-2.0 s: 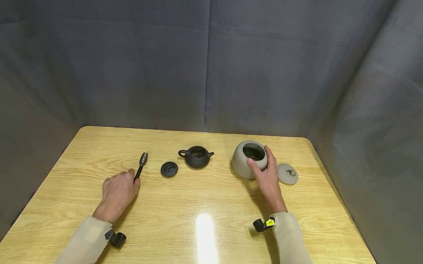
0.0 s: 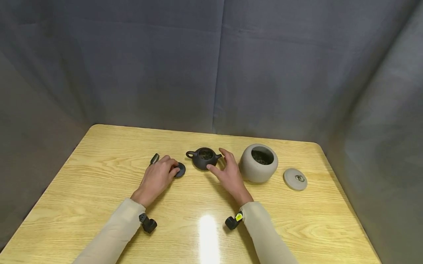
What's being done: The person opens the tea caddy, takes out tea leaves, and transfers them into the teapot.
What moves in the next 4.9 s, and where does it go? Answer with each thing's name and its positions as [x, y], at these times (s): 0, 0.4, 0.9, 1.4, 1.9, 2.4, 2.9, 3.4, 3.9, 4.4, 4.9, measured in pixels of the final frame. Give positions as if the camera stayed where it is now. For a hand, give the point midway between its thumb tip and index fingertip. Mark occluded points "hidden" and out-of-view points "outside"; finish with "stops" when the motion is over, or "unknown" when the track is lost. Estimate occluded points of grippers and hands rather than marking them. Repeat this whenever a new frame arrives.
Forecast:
small black teapot lid: [178, 170] [178, 170] [182, 164] [196, 153] [205, 152] stops
left hand: [182, 166] [181, 167] [185, 160] [198, 150] [208, 148] [208, 151] [209, 151] [220, 154] [242, 152] [255, 153] [256, 154]
right hand: [215, 155] [208, 152] [208, 153] [207, 153] [207, 153] [207, 153] [208, 153] [218, 163] [246, 179] [272, 177] [291, 170]

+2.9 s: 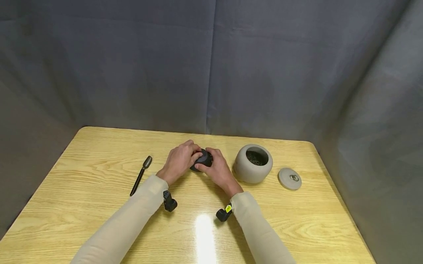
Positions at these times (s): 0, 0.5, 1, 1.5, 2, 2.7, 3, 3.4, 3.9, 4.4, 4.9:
gray tea caddy lid with ring pull: [290, 178] [290, 178] [290, 178] [290, 178] [290, 178] [290, 179] [290, 179] [291, 174] [266, 152] [256, 155] [256, 155]
left hand: [203, 152] [215, 155] [236, 153] [250, 154] stops
right hand: [203, 154] [213, 164] [241, 180] [267, 177] [286, 169] [289, 177] [290, 173] [290, 166] [268, 148] [258, 149] [258, 149]

